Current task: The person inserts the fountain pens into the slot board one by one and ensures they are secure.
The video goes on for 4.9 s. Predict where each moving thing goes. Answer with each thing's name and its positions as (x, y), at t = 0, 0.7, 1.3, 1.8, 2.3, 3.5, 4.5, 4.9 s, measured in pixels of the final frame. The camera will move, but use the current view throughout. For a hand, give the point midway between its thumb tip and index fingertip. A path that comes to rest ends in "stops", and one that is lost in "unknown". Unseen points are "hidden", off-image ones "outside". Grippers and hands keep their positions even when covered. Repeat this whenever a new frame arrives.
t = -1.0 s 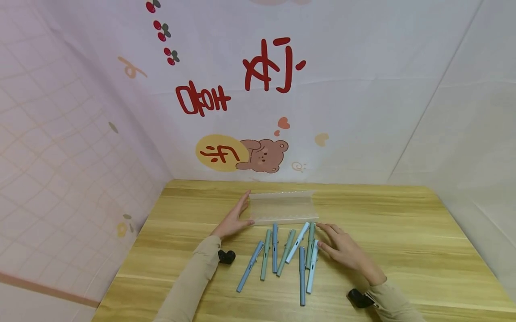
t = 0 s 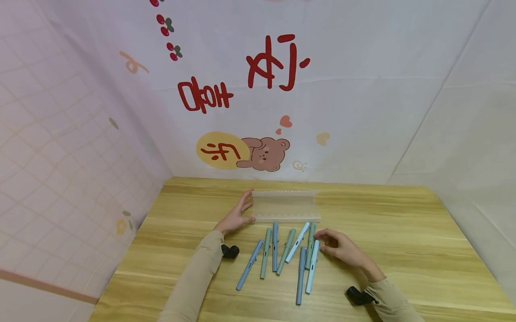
light blue fountain pen: (312, 267) (311, 271) (312, 269) (311, 265) (304, 241) (265, 198) (256, 197) (256, 198)
right hand: (319, 244) (319, 248) (322, 248) (321, 242) (311, 220) (269, 179) (257, 182) (260, 180)

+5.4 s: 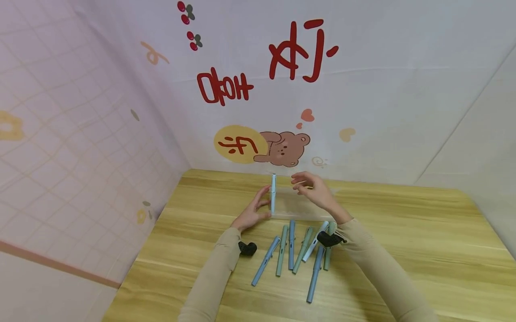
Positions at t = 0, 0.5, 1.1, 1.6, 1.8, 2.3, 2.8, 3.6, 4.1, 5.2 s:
green fountain pen: (329, 249) (329, 249) (329, 249) (329, 249) (329, 249) (329, 248) (330, 250) (330, 250) (331, 246) (329, 227)
right hand: (295, 182) (311, 198) (330, 209) (341, 220) (341, 221) (337, 227) (338, 230) (343, 235) (346, 228) (334, 205)

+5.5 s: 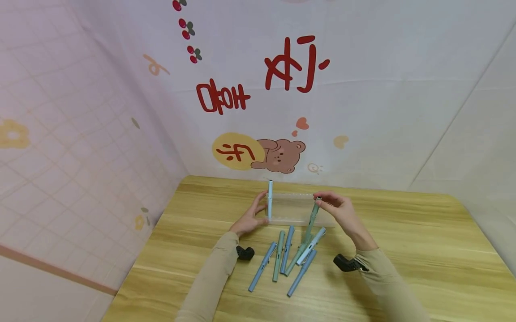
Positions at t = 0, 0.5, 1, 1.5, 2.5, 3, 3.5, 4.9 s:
green fountain pen: (312, 221) (294, 206) (282, 199) (277, 200) stops
right hand: (317, 200) (300, 185) (286, 182) (277, 185) (283, 183) (290, 198) (300, 211) (327, 233)

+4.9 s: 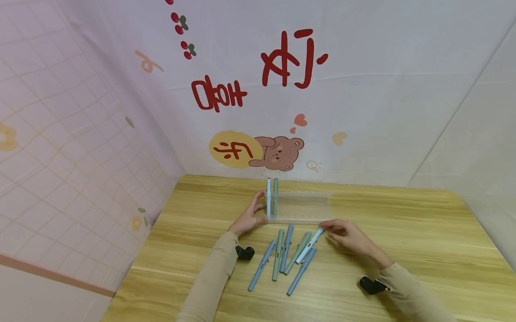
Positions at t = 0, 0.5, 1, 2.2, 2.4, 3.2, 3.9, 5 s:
light blue fountain pen: (310, 245) (313, 249) (313, 249) (315, 235) (316, 232) (306, 208) (289, 199) (283, 199)
right hand: (326, 231) (329, 238) (330, 237) (328, 220) (329, 215) (316, 193) (294, 183) (284, 181)

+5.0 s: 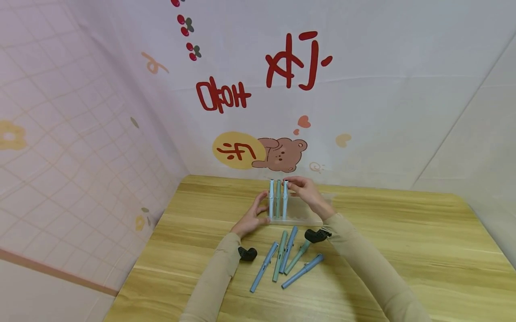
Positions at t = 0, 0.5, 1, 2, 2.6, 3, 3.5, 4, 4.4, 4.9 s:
dark blue fountain pen: (302, 271) (302, 271) (302, 271) (302, 271) (302, 271) (303, 270) (303, 270) (303, 270) (304, 267) (304, 260)
right hand: (287, 182) (290, 179) (305, 185) (314, 222) (318, 246) (321, 256) (318, 254) (318, 253) (319, 249) (316, 242)

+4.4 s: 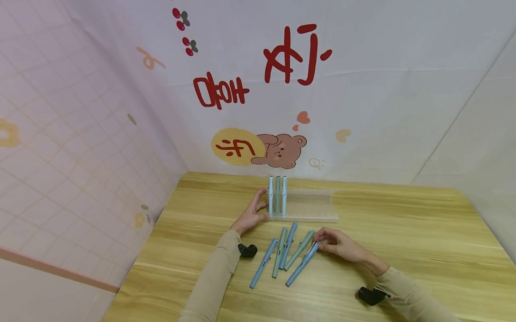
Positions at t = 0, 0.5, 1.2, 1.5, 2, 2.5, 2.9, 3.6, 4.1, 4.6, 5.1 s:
dark blue fountain pen: (303, 264) (304, 257) (302, 237) (302, 229) (303, 210) (300, 198) (297, 194) (294, 198) stops
right hand: (318, 246) (316, 239) (315, 219) (315, 211) (313, 193) (309, 180) (304, 176) (297, 182) (294, 179) (294, 179) (305, 177)

